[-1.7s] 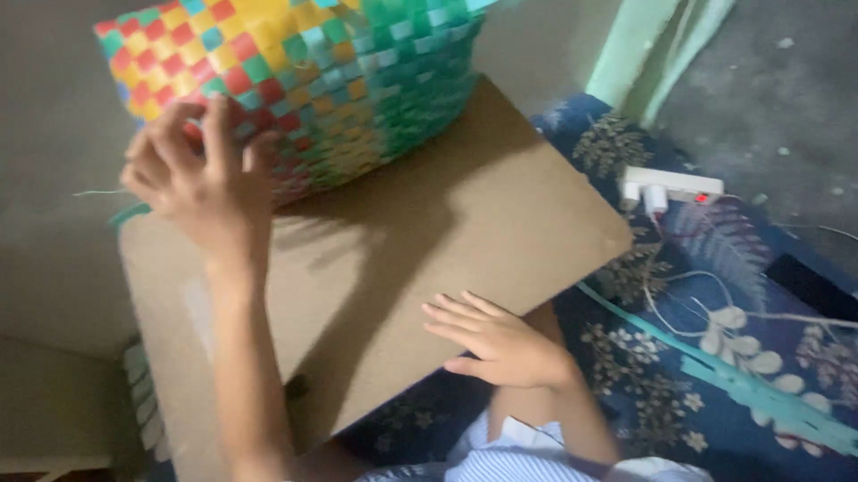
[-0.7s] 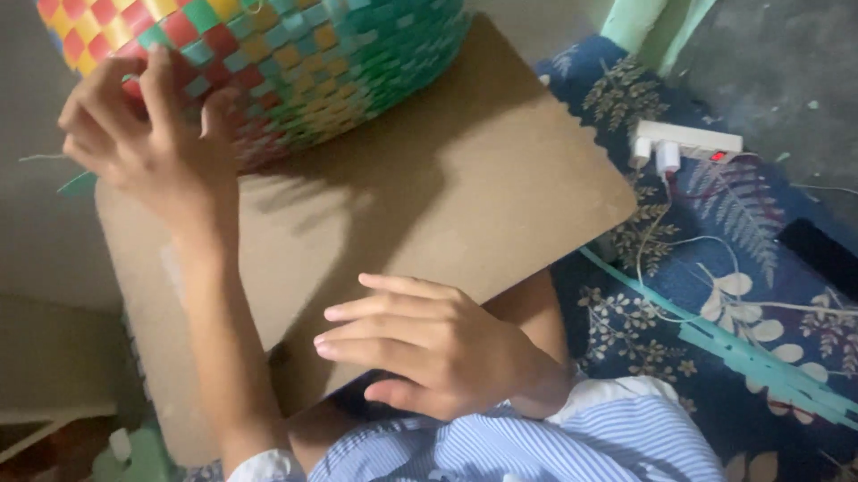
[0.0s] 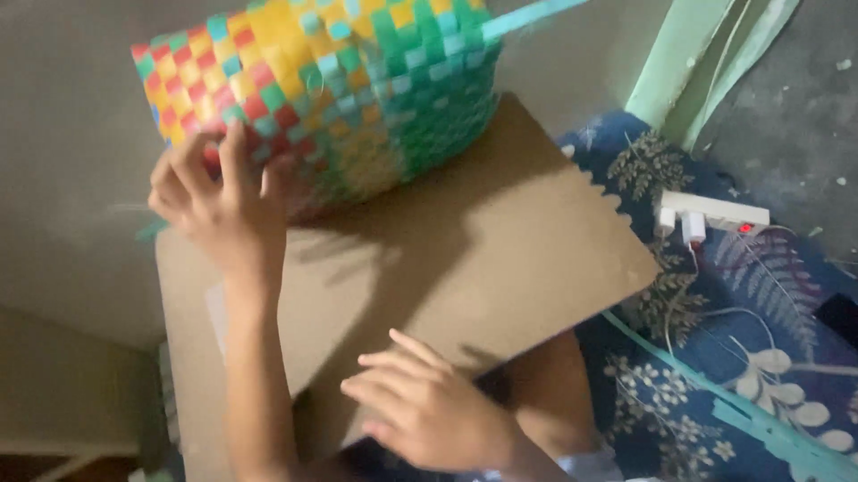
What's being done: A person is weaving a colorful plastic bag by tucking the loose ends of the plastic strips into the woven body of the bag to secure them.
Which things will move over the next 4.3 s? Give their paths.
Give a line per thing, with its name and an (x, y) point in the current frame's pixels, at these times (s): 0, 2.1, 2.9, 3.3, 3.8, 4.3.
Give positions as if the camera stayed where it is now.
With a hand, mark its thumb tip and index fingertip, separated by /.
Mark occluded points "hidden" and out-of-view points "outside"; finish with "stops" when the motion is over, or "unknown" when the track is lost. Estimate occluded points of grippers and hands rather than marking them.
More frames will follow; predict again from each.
colorful woven plastic bag: (328, 94) (339, 98) (350, 99) stops
left hand: (287, 149)/(241, 124) (297, 154)/(251, 127) (302, 146)/(257, 119) (302, 144)/(256, 117) (305, 146)/(260, 122) (295, 157)/(260, 130)
right hand: (366, 432)/(345, 394) (519, 406)/(521, 395) (536, 401)/(538, 378) (542, 421)/(542, 405) (600, 369)/(595, 358) (401, 97)/(379, 64)

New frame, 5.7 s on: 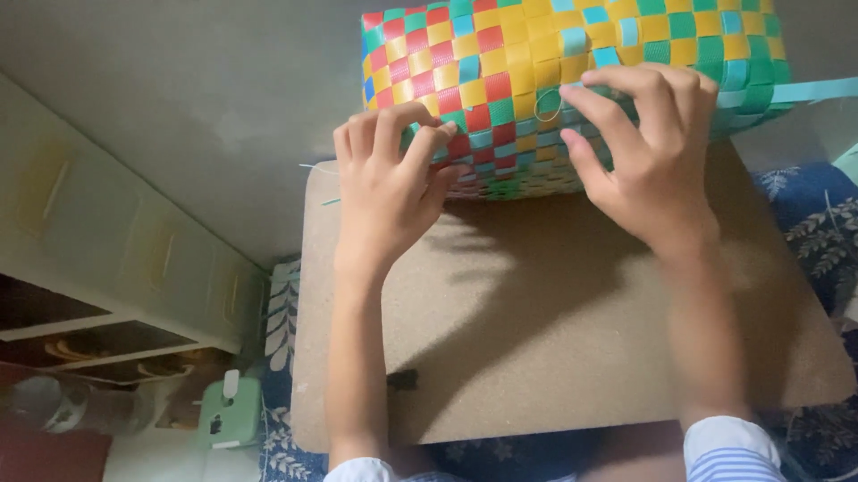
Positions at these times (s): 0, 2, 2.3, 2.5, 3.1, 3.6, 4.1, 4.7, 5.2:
colorful woven plastic bag: (563, 83) (492, 109) (532, 89) (555, 82) (533, 91) (525, 79) (532, 89) (533, 91) (512, 95)
light blue plastic strip: (815, 91) (815, 91) (815, 91) (815, 91) (815, 91) (815, 91) (774, 103) (798, 96) (730, 132)
left hand: (454, 161)/(443, 132) (457, 170)/(434, 149) (461, 169)/(439, 138) (455, 170)/(432, 137) (451, 171)/(430, 138) (434, 162)/(423, 126) (430, 172)/(423, 134) (433, 173)/(421, 135) (393, 169)/(378, 128)

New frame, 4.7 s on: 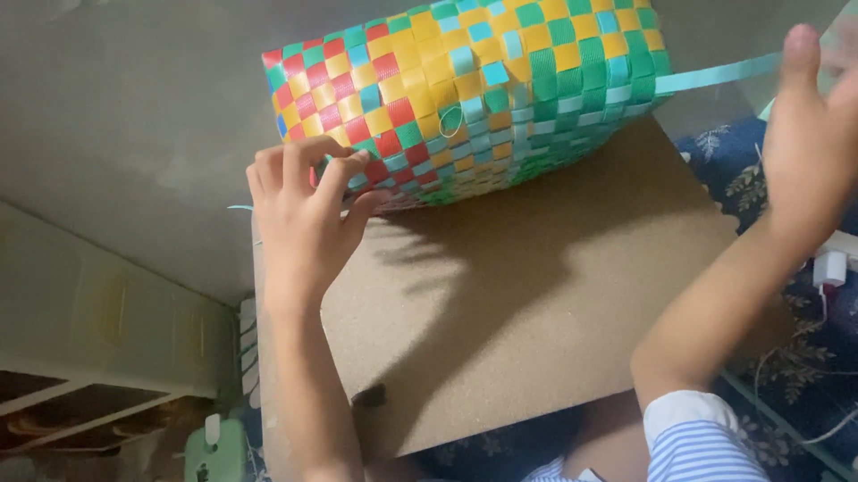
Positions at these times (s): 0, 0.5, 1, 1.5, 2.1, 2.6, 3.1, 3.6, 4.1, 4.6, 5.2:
colorful woven plastic bag: (466, 99) (447, 105) (424, 122) (386, 150) (413, 145) (415, 149) (421, 144) (421, 136) (409, 141) (414, 136) (440, 147)
light blue plastic strip: (724, 74) (666, 116) (610, 220) (498, 274) (539, 237) (544, 238) (586, 264) (546, 251) (571, 207) (568, 203) (576, 217)
left hand: (380, 192)/(358, 157) (338, 194)/(314, 156) (301, 177)/(249, 146) (261, 163)/(112, 139) (348, 213)/(265, 143) (332, 223)/(271, 146) (330, 221)/(281, 144) (330, 218)/(280, 138) (325, 207)/(269, 141) (315, 193)/(274, 124) (362, 191)/(335, 154)
right hand: (799, 39)/(821, 42) (709, 107)/(711, 117) (636, 271)/(643, 265) (520, 319)/(530, 316) (556, 260)/(551, 244) (543, 266)/(564, 243) (640, 318)/(615, 298) (566, 281)/(567, 267) (574, 263)/(581, 256) (573, 237)/(585, 221) (610, 206)/(607, 184)

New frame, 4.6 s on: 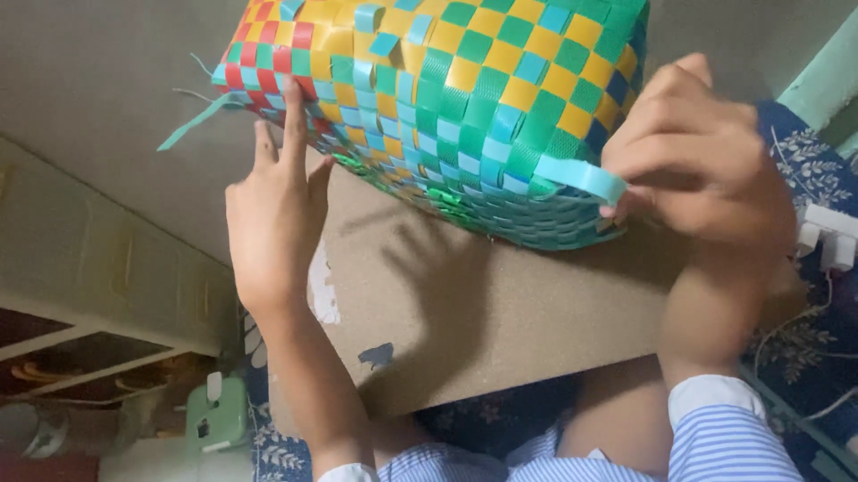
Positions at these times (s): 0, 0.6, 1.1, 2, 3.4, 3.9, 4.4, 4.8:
colorful woven plastic bag: (436, 100) (467, 108) (453, 115) (447, 112) (460, 106) stops
light blue plastic strip: (587, 178) (604, 189) (578, 238) (534, 277) (531, 257) (536, 247) (521, 244) (534, 250)
left hand: (325, 159)/(290, 80) (380, 153)/(356, 110) (523, 291)/(529, 248) (524, 264)/(524, 222) (520, 239)/(513, 229) (520, 225)/(514, 217) (538, 226)/(514, 209) (520, 224)/(520, 208)
right hand: (593, 211)/(606, 195) (638, 175)/(634, 155) (617, 230)/(612, 214) (559, 285)/(563, 266) (555, 272)/(564, 261) (554, 271)/(567, 260) (546, 263)/(557, 250) (570, 270)/(576, 256)

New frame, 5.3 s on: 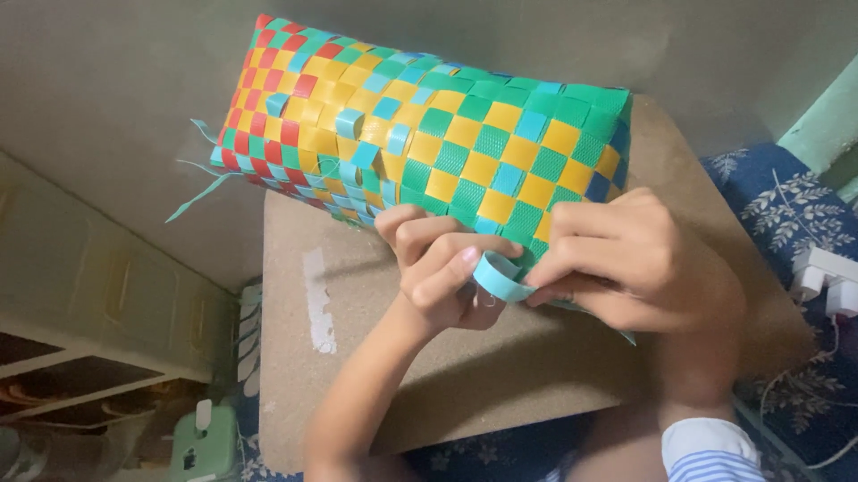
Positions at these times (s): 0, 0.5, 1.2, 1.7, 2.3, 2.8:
light blue plastic strip: (500, 283) (505, 285) (498, 289) (513, 299) (513, 291) (513, 278)
left hand: (501, 269)/(475, 259) (501, 269)/(479, 257) (503, 256)/(481, 251) (505, 258)/(503, 265) (513, 252)/(507, 260) (498, 253)/(501, 253)
right hand: (532, 295)/(536, 289) (548, 297)/(549, 294) (555, 307)/(548, 296) (554, 306)/(551, 294) (534, 307)/(550, 294) (530, 300)/(560, 290)

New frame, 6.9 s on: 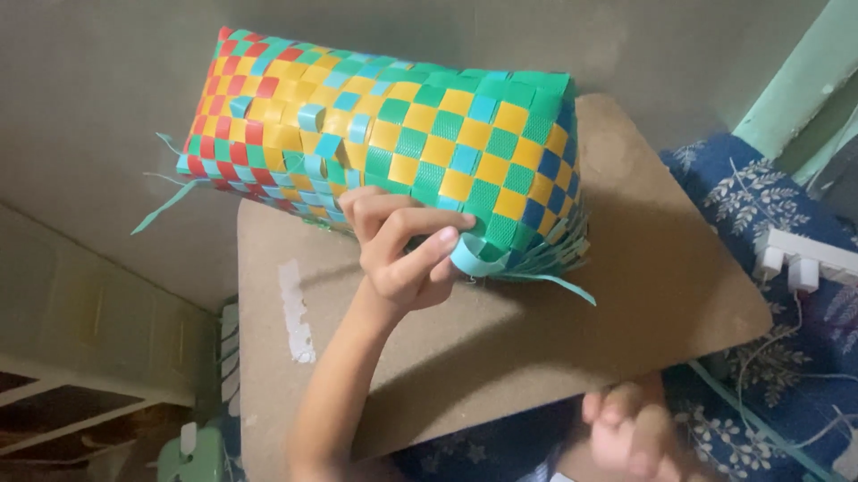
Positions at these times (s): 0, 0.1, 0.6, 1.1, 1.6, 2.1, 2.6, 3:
colorful woven plastic bag: (389, 150) (389, 149) (382, 145) (365, 150) (367, 154) (363, 163) (354, 155) (349, 153)
light blue plastic strip: (472, 260) (475, 257) (456, 257) (436, 256) (415, 255) hidden hidden hidden
left hand: (456, 235)/(460, 229) (456, 230)/(464, 226) (450, 211)/(460, 224) (448, 245)/(477, 245) (460, 259)/(449, 257) (462, 295)/(469, 275) (451, 318)/(471, 300) (460, 317)/(476, 299)

